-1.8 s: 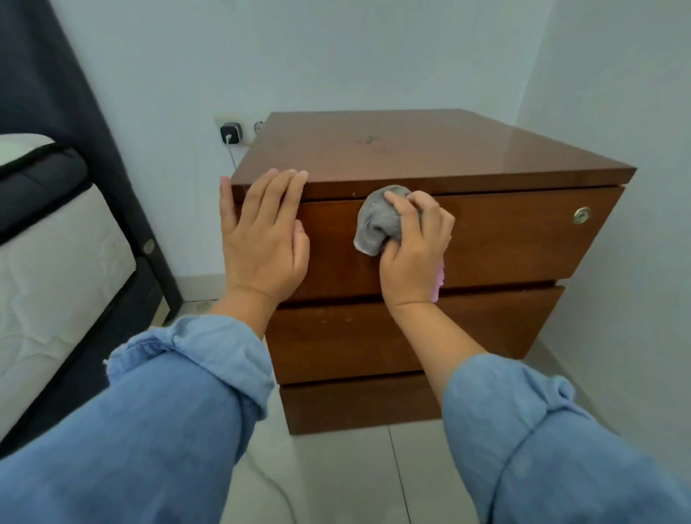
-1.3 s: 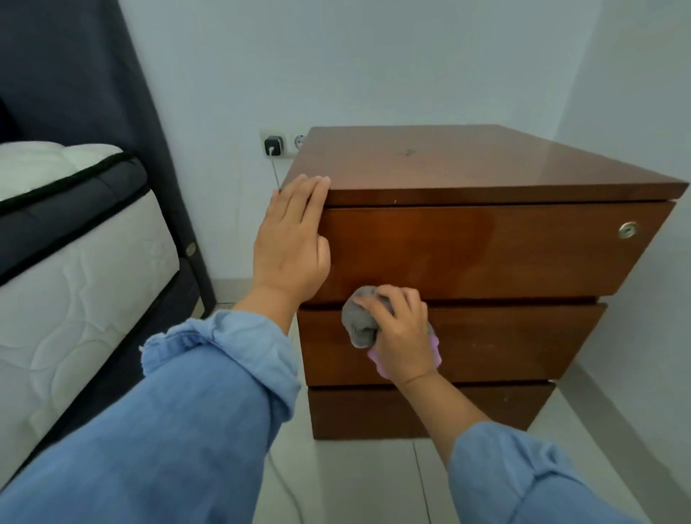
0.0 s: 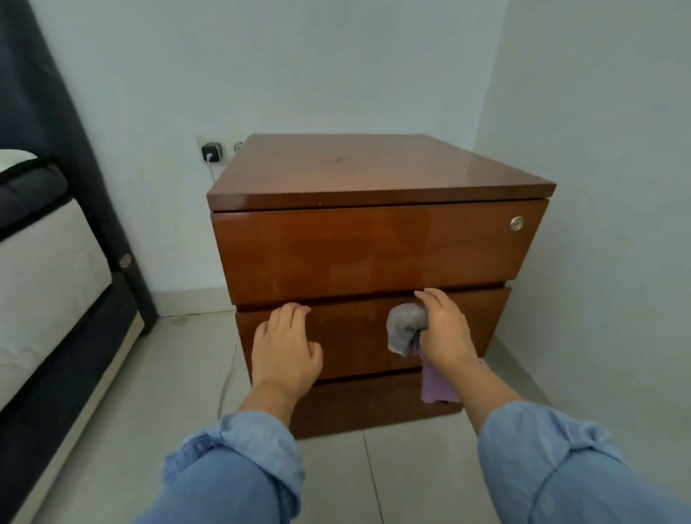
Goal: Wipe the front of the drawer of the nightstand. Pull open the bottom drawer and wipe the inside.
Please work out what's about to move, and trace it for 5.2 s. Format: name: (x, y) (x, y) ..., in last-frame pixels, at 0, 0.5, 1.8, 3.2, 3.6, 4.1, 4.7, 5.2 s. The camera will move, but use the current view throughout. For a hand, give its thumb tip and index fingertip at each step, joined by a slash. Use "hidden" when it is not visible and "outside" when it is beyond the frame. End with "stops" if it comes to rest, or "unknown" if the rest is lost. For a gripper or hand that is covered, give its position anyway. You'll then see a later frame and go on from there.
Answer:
grey and purple cloth: (416, 340) (433, 357) (517, 317) (347, 330) (311, 332) (257, 339) (381, 359) (411, 358)
brown wooden drawer: (373, 335) (380, 333) (372, 358) (381, 358) (388, 359) (385, 360) (378, 361) (376, 343)
left hand: (312, 338)/(310, 308) (340, 323)/(321, 292) (400, 331)/(382, 301) (301, 345)/(295, 309) (256, 351)/(245, 316) (231, 343)/(240, 319) (309, 376)/(316, 333) (339, 362)/(342, 315)
right hand: (424, 335)/(418, 288) (441, 335)/(435, 284) (527, 292)/(518, 282) (348, 316)/(357, 311) (313, 322)/(321, 316) (267, 332)/(262, 324) (387, 364)/(391, 330) (417, 343)/(425, 308)

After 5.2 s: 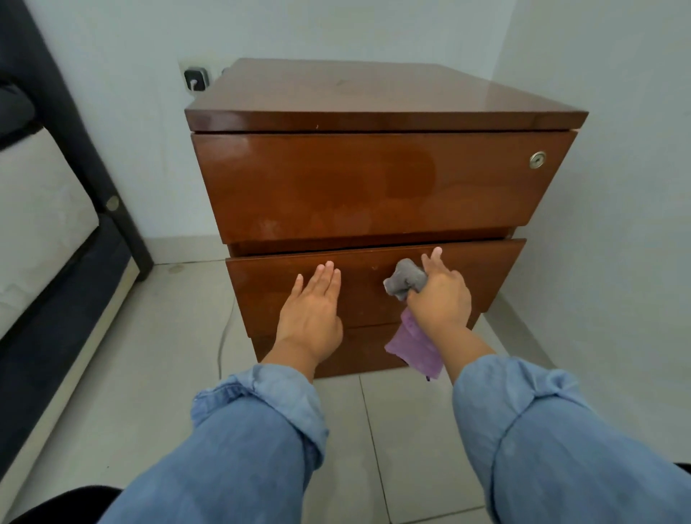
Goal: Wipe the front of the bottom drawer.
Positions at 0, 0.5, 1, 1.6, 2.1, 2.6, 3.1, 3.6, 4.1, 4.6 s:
grey and purple cloth: (408, 303) (433, 298) (513, 261) (459, 271) (441, 264) (415, 317) (407, 272) (383, 333) (353, 270) (339, 314)
left hand: (334, 305)/(338, 257) (361, 296)/(355, 251) (391, 289)/(401, 238) (379, 293)/(393, 247) (373, 291)/(392, 248) (386, 293)/(395, 247) (342, 290)/(352, 245) (334, 299)/(338, 245) (287, 294)/(290, 248) (297, 300)/(292, 247)
right hand: (415, 288)/(426, 253) (443, 290)/(447, 259) (519, 266)/(526, 249) (457, 287)/(485, 261) (451, 276)/(465, 255) (432, 325)/(437, 307) (420, 285)/(426, 261) (404, 338)/(394, 320) (375, 275)/(373, 255) (362, 310)/(348, 301)

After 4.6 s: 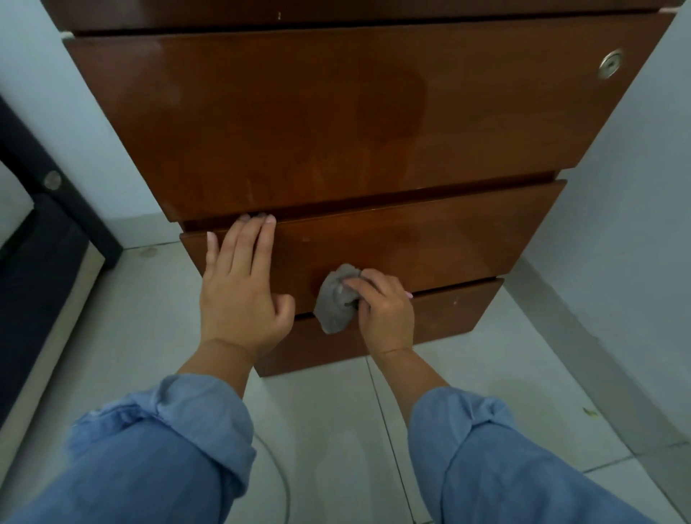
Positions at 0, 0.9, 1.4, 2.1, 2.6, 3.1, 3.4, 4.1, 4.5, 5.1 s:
grey and purple cloth: (338, 299) (352, 293) (313, 249) (301, 340) (260, 280) (237, 319) (240, 353) (361, 279) (341, 279) (323, 341)
left hand: (281, 291)/(267, 219) (286, 294)/(269, 218) (232, 286)/(222, 223) (237, 300)/(225, 227) (199, 296)/(197, 231) (200, 291)/(198, 232) (195, 292)/(197, 231) (275, 291)/(278, 223) (297, 280)/(295, 215) (300, 283)/(296, 218)
right hand: (366, 292)/(347, 282) (380, 289)/(369, 269) (350, 244)/(341, 211) (315, 328)/(301, 320) (288, 248)/(273, 236) (239, 296)/(231, 291) (241, 324)/(234, 321) (395, 269)/(381, 245) (373, 267)/(358, 246) (343, 325)/(330, 317)

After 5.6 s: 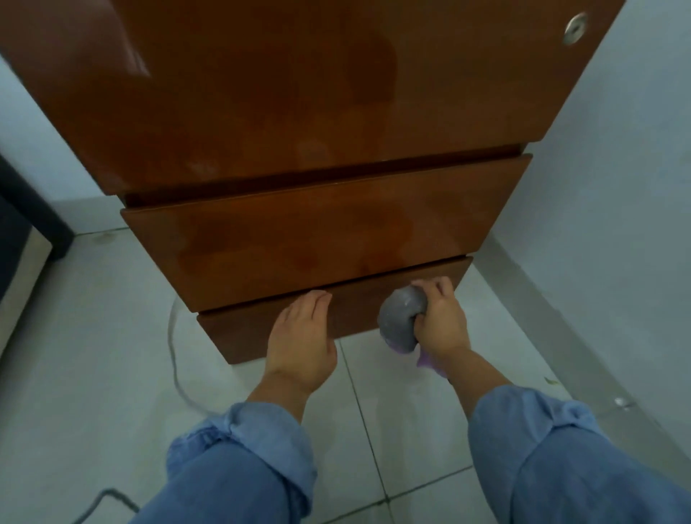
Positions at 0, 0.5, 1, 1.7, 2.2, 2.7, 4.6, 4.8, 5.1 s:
grey and purple cloth: (402, 320) (398, 321) (405, 320) (459, 287) (370, 312) (368, 315) (386, 327) (384, 336) (385, 330)
left hand: (330, 330)/(331, 281) (339, 322)/(322, 279) (352, 317)/(325, 284) (372, 330)/(352, 278) (367, 333)/(352, 282) (258, 346)/(236, 298) (315, 352)/(305, 302) (321, 357)/(307, 301) (326, 352)/(308, 295)
right hand: (422, 321)/(412, 286) (415, 307)/(409, 269) (419, 296)/(410, 271) (483, 264)/(475, 260) (382, 300)/(380, 278) (385, 306)/(378, 279) (403, 320)/(407, 277) (402, 322)/(406, 277) (400, 320)/(401, 273)

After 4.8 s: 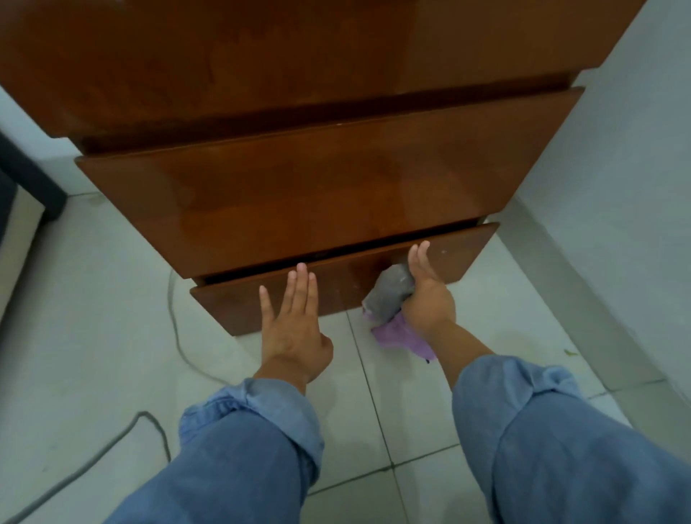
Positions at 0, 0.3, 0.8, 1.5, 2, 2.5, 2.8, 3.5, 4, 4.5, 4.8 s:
grey and purple cloth: (392, 305) (393, 299) (465, 291) (393, 276) (402, 290) (345, 296) (290, 315) (308, 293) (240, 312) (276, 318) (251, 301)
left hand: (324, 326)/(308, 267) (329, 322)/(309, 260) (350, 303)/(348, 244) (346, 325)/(345, 258) (302, 316)/(306, 255) (272, 331)/(269, 269) (263, 324)/(266, 271) (217, 317)/(220, 278) (210, 316)/(219, 279) (193, 320)/(194, 278) (182, 308)/(191, 276)
right hand: (412, 290)/(418, 241) (410, 287)/(413, 237) (494, 284)/(486, 264) (402, 277)/(412, 260) (416, 288)/(418, 271) (349, 297)/(352, 281) (300, 319)/(297, 302) (322, 291)/(323, 276) (243, 324)/(235, 310) (290, 311)/(286, 291) (266, 293)/(264, 274)

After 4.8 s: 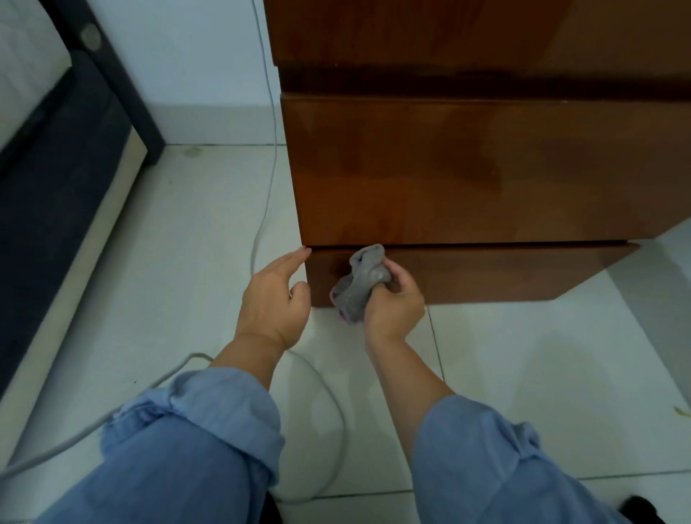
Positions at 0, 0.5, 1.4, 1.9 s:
grey and purple cloth: (358, 283) (266, 315) outside hidden
left hand: (300, 276)/(306, 244) (280, 333)/(255, 275) unknown
right hand: (374, 278)/(379, 257) (281, 308)/(270, 291) unknown

